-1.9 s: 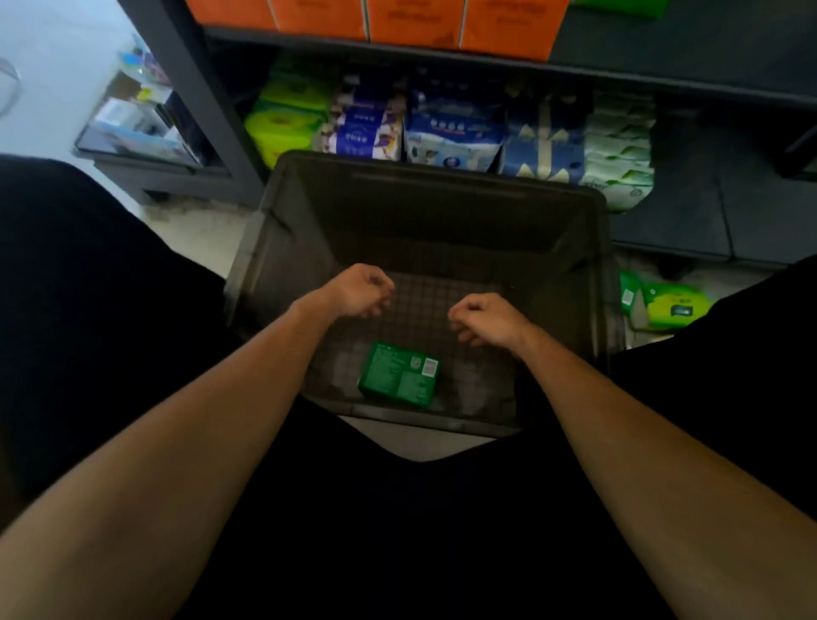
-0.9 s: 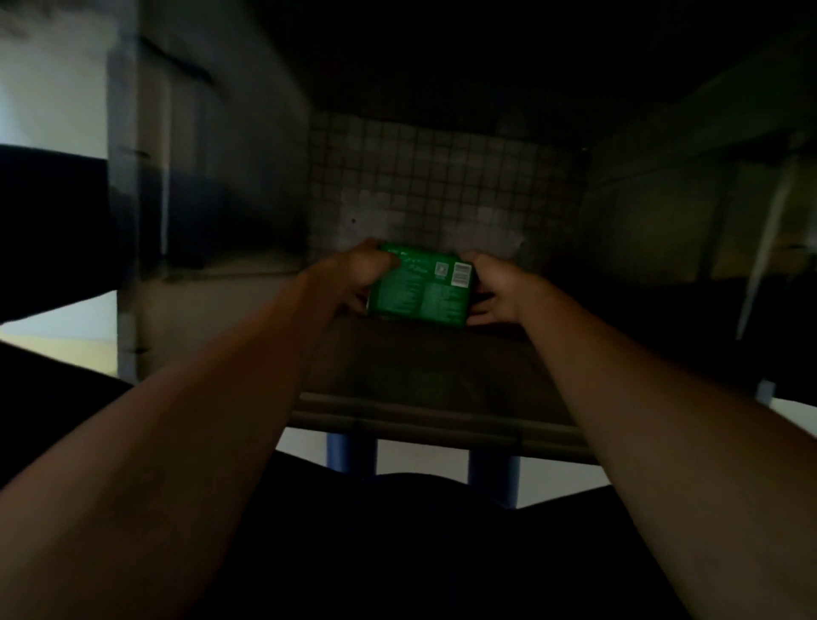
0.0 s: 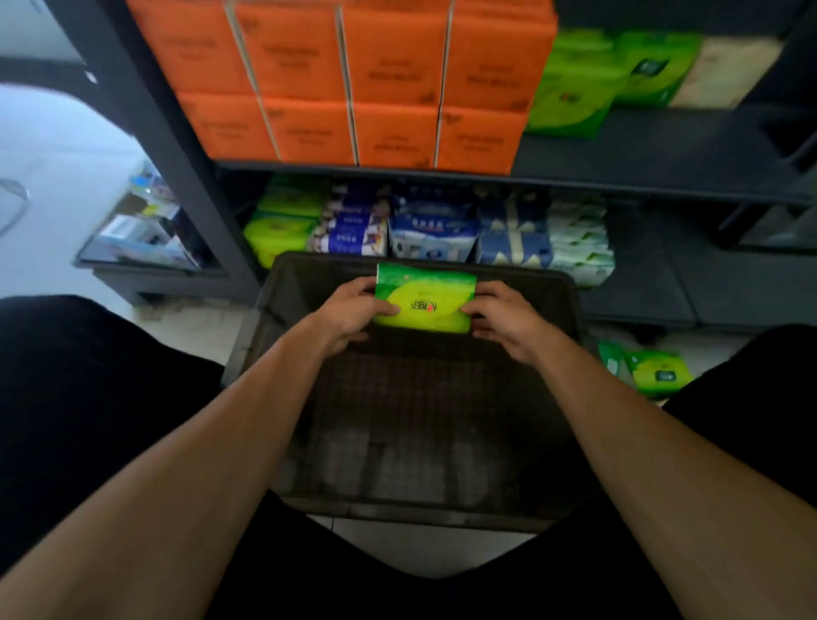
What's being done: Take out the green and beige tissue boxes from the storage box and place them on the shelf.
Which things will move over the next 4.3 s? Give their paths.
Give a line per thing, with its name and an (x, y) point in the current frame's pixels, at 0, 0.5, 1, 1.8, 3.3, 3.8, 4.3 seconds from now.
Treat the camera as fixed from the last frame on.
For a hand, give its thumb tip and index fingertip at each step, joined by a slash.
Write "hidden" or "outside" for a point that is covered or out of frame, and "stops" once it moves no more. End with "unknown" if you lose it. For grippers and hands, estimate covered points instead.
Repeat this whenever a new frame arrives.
green tissue pack with red logo: (425, 299) (502, 210) (625, 169) (605, 122) (570, 130) stops
left hand: (399, 311)/(392, 285) (463, 212)/(452, 201) (575, 191)/(560, 142) (571, 144)/(555, 124) (622, 58)/(645, 43) (609, 11)/(617, 8) (580, 47)/(585, 38)
right hand: (460, 307)/(463, 289) (533, 219)/(553, 185) (669, 186)/(682, 163) (639, 131)/(661, 108) (642, 37)/(634, 40) (612, 36)/(615, 34) (589, 56)/(607, 43)

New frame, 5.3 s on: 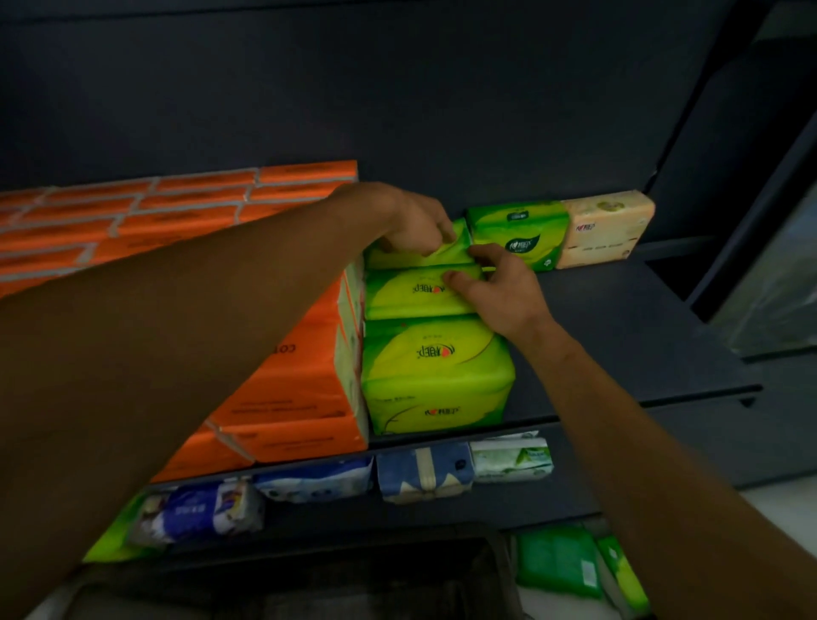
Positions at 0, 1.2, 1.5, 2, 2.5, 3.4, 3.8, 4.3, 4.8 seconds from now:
green tissue pack with leaf logo: (622, 573) (622, 573) (622, 573) (622, 573) (622, 573) (622, 573) (649, 564) (646, 566) (694, 599)
left hand: (418, 246)/(450, 238) (412, 237)/(435, 245) (404, 244)/(431, 252) (452, 258)/(454, 258) (579, 323)/(586, 323) (669, 550)/(676, 545) (637, 562)/(646, 535) (634, 564)/(607, 538) (677, 603)/(644, 584)
right hand: (447, 271)/(466, 247) (492, 239)/(459, 259) (495, 256)/(461, 269) (494, 275)/(484, 284) (623, 338)/(590, 334) (715, 566)/(697, 558) (666, 557)/(668, 543) (656, 554)/(674, 544) (709, 573)/(719, 560)

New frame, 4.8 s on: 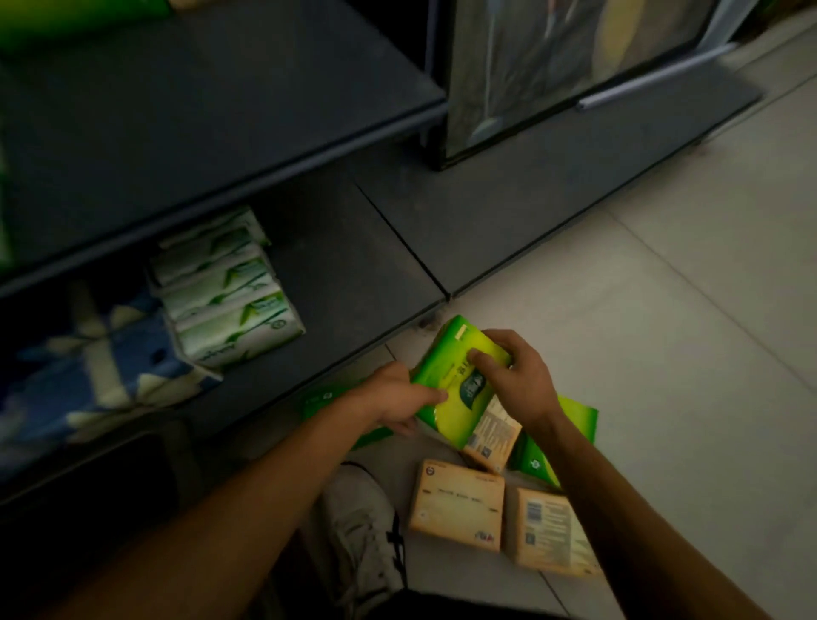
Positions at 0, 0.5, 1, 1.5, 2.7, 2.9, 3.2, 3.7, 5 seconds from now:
green tissue pack with leaf logo: (461, 380) (436, 291) hidden hidden outside outside outside outside outside
left hand: (446, 391)/(423, 387) (429, 363)/(421, 349) unknown
right hand: (468, 349)/(481, 334) (440, 371)/(458, 324) unknown

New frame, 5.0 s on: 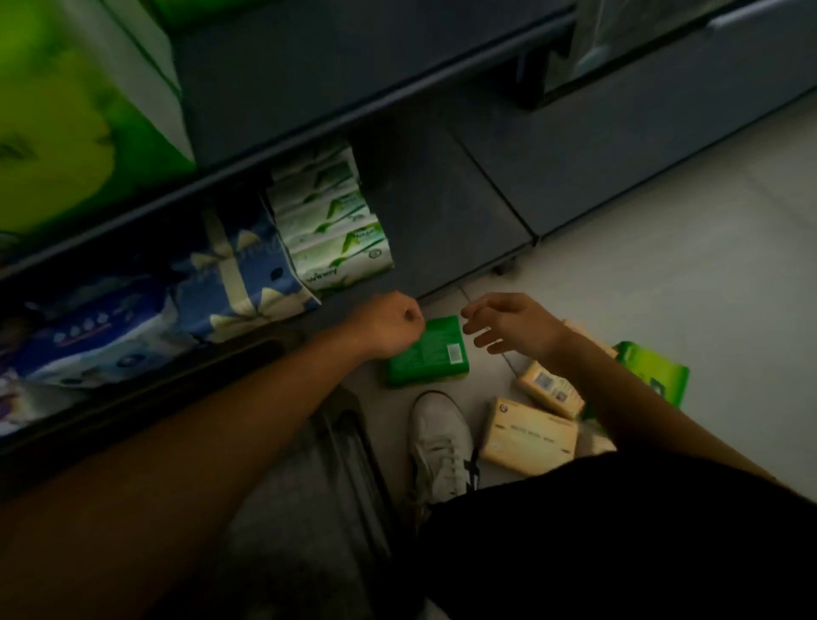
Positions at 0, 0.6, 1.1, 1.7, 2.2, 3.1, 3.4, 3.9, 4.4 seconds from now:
green tissue pack with leaf logo: (429, 352) (432, 348) (466, 354) (461, 315) (316, 261) hidden outside outside outside
left hand: (422, 320)/(424, 332) (422, 358)/(389, 332) (424, 366)/(428, 364) (391, 268)/(402, 287) (113, 273)/(72, 271) unknown
right hand: (476, 319)/(464, 319) (449, 351)/(462, 339) (492, 321)/(494, 321) (550, 267)/(538, 300) (647, 61)/(576, 149) unknown

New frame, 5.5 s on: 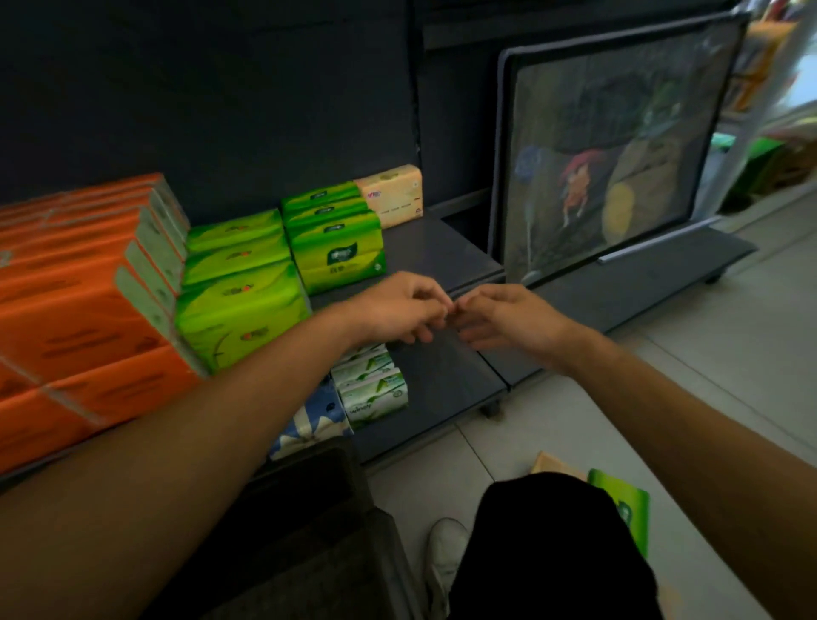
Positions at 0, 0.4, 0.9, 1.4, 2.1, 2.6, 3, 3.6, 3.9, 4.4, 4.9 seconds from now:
green tissue pack with leaf logo: (622, 509) (622, 509) (622, 509) (617, 514) (604, 459) (495, 360) (431, 298) (365, 298) (360, 272) (370, 259) (356, 273)
left hand: (442, 306)/(456, 312) (506, 395)/(515, 399) (571, 472)/(580, 478) (600, 514)/(593, 524) (574, 456)/(572, 428) (496, 359)/(465, 339) (411, 310)/(405, 302) (295, 324)/(302, 315) (306, 291)/(267, 211) (326, 249)/(311, 211) (324, 262)/(315, 242)
right hand: (459, 299)/(448, 312) (530, 396)/(522, 402) (592, 479)/(584, 478) (612, 516)/(649, 515) (610, 469)/(614, 461) (539, 385)/(538, 357) (467, 332)/(465, 324) (413, 295)/(422, 283) (405, 267)/(415, 260) (399, 247)/(402, 241) (372, 266)/(377, 243)

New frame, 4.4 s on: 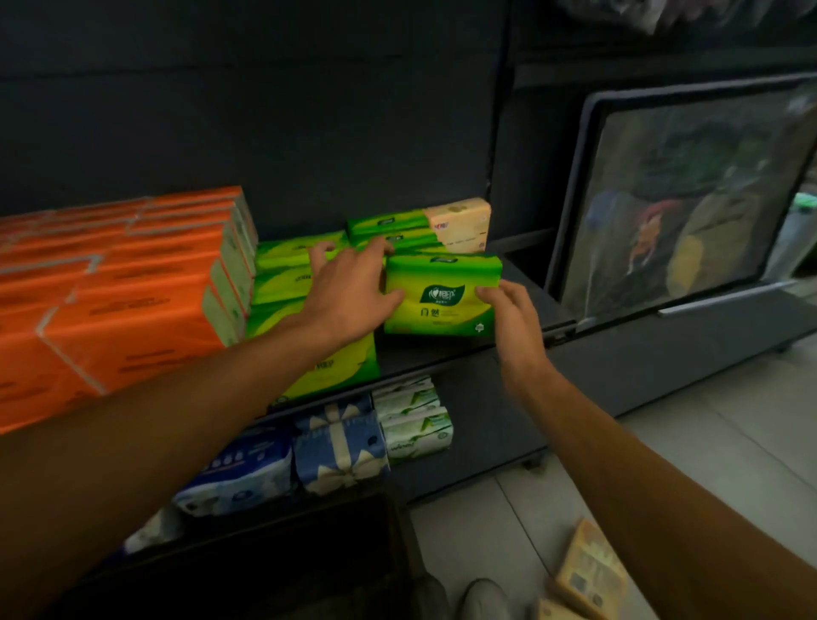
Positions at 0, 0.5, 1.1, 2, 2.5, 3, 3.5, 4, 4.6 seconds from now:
green tissue pack with leaf logo: (442, 297) (421, 307) (411, 302) stops
beige tissue pack: (594, 570) (594, 570) (594, 570) (594, 570) (592, 571) (589, 543) (587, 466) (559, 420) (528, 355)
left hand: (403, 284)/(393, 243) (397, 296)/(389, 274) (457, 289)/(443, 278) (606, 499)/(609, 512) (583, 579)/(568, 552) (571, 546)/(557, 513) (568, 492)/(564, 443) (516, 397)/(496, 379) (473, 350)/(459, 334)
right hand: (479, 290)/(482, 284) (442, 304)/(448, 280) (471, 308)/(468, 313) (631, 509)/(623, 514) (593, 571)/(621, 560) (595, 533)/(605, 529) (617, 432)/(591, 469) (595, 432)/(574, 412) (578, 346)/(562, 337)

